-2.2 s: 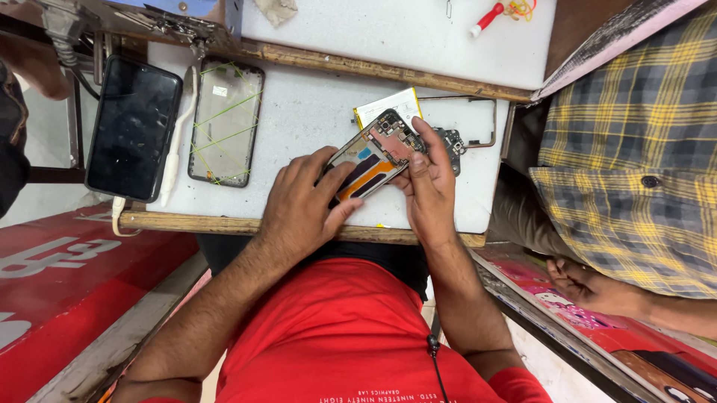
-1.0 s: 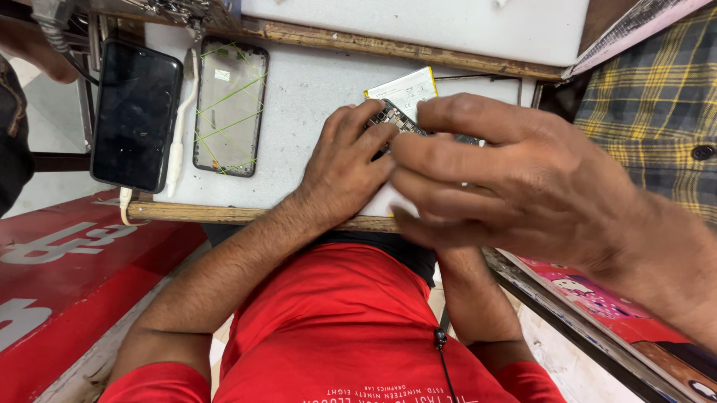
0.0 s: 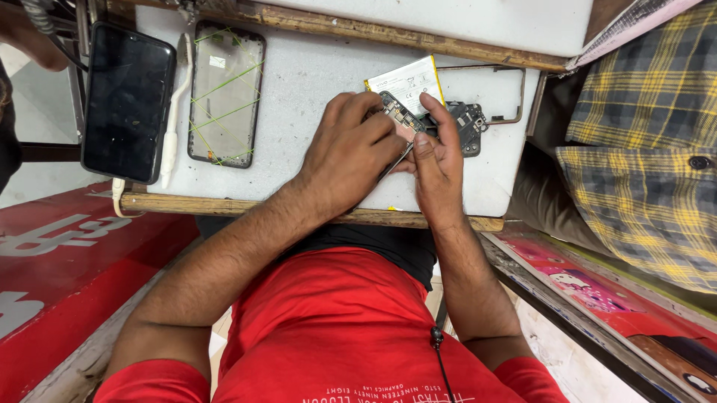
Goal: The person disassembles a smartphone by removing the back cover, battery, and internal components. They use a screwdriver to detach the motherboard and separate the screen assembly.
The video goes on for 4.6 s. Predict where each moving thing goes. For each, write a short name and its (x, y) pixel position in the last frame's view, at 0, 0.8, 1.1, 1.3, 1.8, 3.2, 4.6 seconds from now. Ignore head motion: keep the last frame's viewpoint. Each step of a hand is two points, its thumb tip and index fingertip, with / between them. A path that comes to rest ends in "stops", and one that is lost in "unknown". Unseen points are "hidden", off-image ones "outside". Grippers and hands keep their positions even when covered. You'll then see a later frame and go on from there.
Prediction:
opened phone chassis with orange ribbon cable: (379, 140) (376, 149) (373, 146) (360, 144) (372, 154) (370, 148) (359, 157)
copper-shielded motherboard: (400, 119) (399, 121) (403, 118) (396, 120) (412, 151) (408, 132) (395, 150)
left hand: (397, 156)/(395, 142) (340, 197)/(349, 186) (325, 196)/(330, 188) (317, 171)/(319, 164) (359, 195)/(351, 169) (360, 188)/(349, 176) (373, 153)/(377, 117)
right hand: (421, 134)/(428, 98) (425, 132)/(436, 97) (431, 133)/(439, 99) (422, 140)/(440, 102) (414, 174)/(446, 128) (396, 150)/(441, 107) (418, 173)/(445, 126)

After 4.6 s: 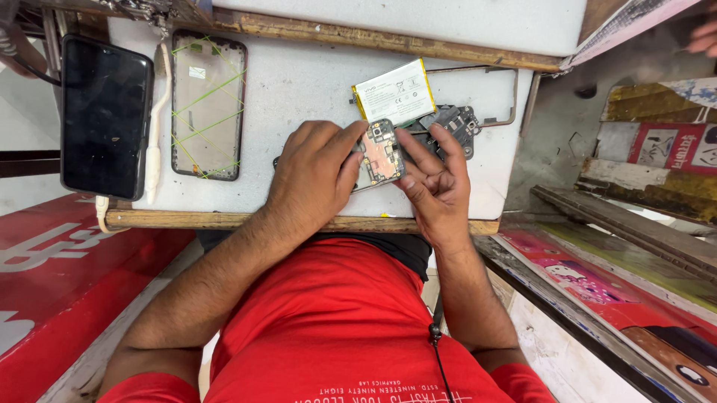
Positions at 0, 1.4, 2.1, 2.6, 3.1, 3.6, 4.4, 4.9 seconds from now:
opened phone chassis with orange ribbon cable: (345, 161) (370, 187) (372, 185) (394, 176) (408, 171) (416, 167) (377, 205) (373, 198)
left hand: (359, 157)/(361, 121) (119, 22)/(80, 5) (144, 39)/(137, 42) (375, 175)/(380, 156) (391, 177)/(394, 158) (391, 183)/(398, 162) (394, 177)/(403, 175) (222, 82)/(221, 77)
right hand: (406, 175)/(432, 127) (419, 160)/(420, 150) (421, 160)/(422, 150) (421, 164)/(423, 154) (424, 166)/(425, 156) (424, 167)/(425, 157) (423, 175)/(423, 163) (418, 168)/(418, 158)

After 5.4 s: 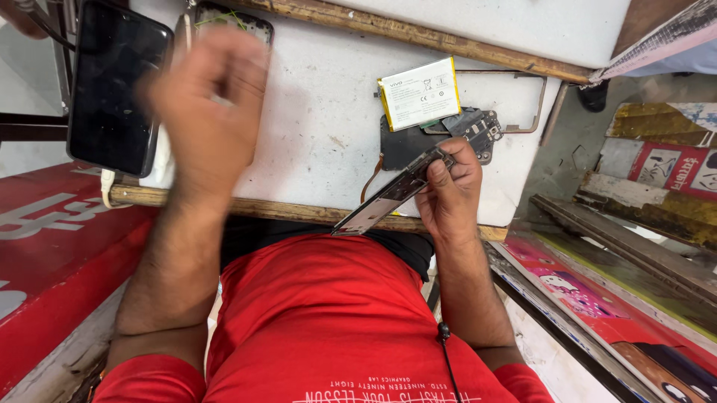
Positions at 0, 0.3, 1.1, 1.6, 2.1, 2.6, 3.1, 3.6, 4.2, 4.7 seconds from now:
opened phone chassis with orange ribbon cable: (392, 195) (395, 200) (394, 200) (392, 201) (397, 202) (392, 230) (393, 199) (400, 132) (389, 145) (392, 142)
copper-shielded motherboard: hidden hidden hidden hidden hidden hidden (440, 203) (434, 117) (416, 125) (420, 122)
small SIM tray: hidden hidden (384, 158) (384, 154) (372, 134) hidden hidden hidden hidden hidden
left hand: (265, 60)/(268, 58) (398, 158)/(393, 155) (381, 150)/(377, 146) (378, 150)/(388, 143) (360, 127)/(374, 120) (441, 124)/(457, 118) (366, 221)/(380, 131) (386, 186)/(384, 122) (386, 136)/(394, 94) (397, 130)/(402, 95)
right hand: (437, 162)/(439, 155) (426, 161)/(433, 155) (414, 158)/(419, 150) (412, 160)/(415, 152) (421, 162)/(423, 155) (431, 215)/(428, 204) (442, 208)/(454, 201) (463, 154)/(475, 100) (416, 160)/(444, 109) (411, 159)/(444, 110)

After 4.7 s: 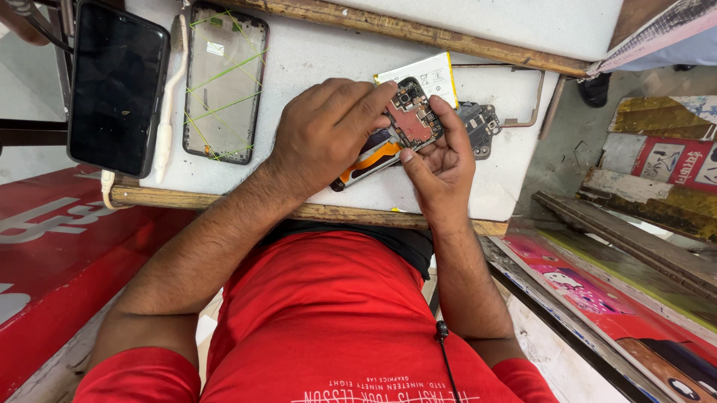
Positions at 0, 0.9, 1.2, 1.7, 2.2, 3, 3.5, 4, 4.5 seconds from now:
copper-shielded motherboard: (411, 114) (412, 123) (413, 121) (416, 123) (415, 124) (416, 120) (409, 126) (392, 123) (399, 145)
left hand: (387, 122)/(390, 86) (383, 123)/(411, 78) (386, 126)/(407, 92) (393, 126)/(416, 78) (397, 129)/(418, 80) (394, 122)/(409, 79) (390, 122)/(395, 101) (376, 122)/(376, 103) (386, 148)/(383, 135)
right hand: (404, 152)/(435, 101) (402, 153)/(435, 99) (403, 154)/(435, 100) (405, 154)/(437, 99) (404, 153)/(435, 100) (403, 151)/(435, 97) (401, 150)/(435, 95) (412, 147)/(435, 101) (412, 147)/(420, 142)

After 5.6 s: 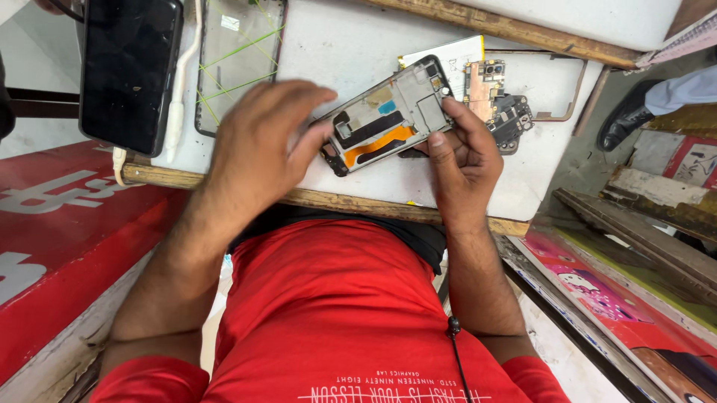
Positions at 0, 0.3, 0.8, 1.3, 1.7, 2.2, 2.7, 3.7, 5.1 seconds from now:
opened phone chassis with orange ribbon cable: (383, 116) (388, 115) (355, 98) (373, 97) (367, 97) stops
red and white screwdriver: hidden hidden hidden hidden hidden outside outside (317, 161) (296, 84)
black bottom speaker module: (332, 157) (336, 149) (351, 166) (365, 159) stops
left hand: (337, 133)/(337, 91) (355, 189)/(365, 126) (364, 176)/(339, 116) (317, 145)/(313, 113) (324, 123)/(324, 94) (500, 40)/(533, 10) outside (328, 161)/(298, 151) (314, 120)/(306, 82)
right hand: (435, 136)/(450, 103) (434, 132)/(460, 93) (445, 161)/(437, 147) (386, 174)/(383, 159) (379, 172)/(382, 155) (387, 167)/(390, 147) (394, 160)/(393, 145) (407, 157)/(397, 135) (372, 175)/(376, 152)

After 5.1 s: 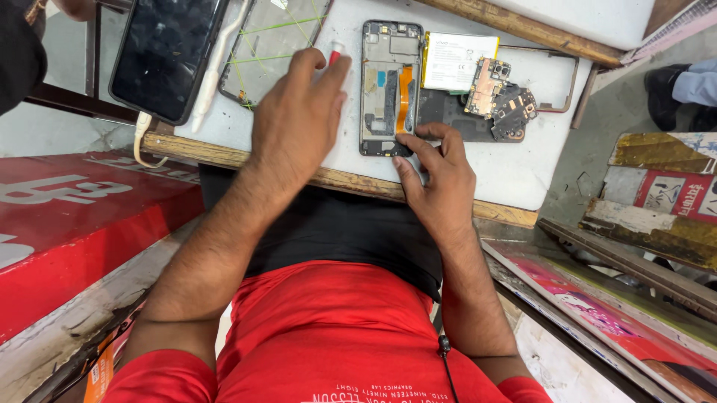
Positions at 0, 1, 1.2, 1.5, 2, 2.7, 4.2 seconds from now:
red and white screwdriver: (334, 62) (336, 76) stops
black bottom speaker module: (383, 148) (393, 152) (395, 158) (397, 162) (396, 165) (397, 168) (544, 96)
left hand: (346, 98)/(345, 58) (374, 160)/(375, 143) (370, 159)/(375, 148) (368, 168)/(373, 159) (370, 172)/(371, 165) (377, 178)/(371, 167) (367, 160)/(367, 153)
right hand: (395, 160)/(402, 135) (402, 161)/(410, 136) (402, 164)/(410, 136) (405, 167)/(412, 136) (409, 167)/(414, 141) (412, 171)/(419, 167) (521, 141)/(530, 130)

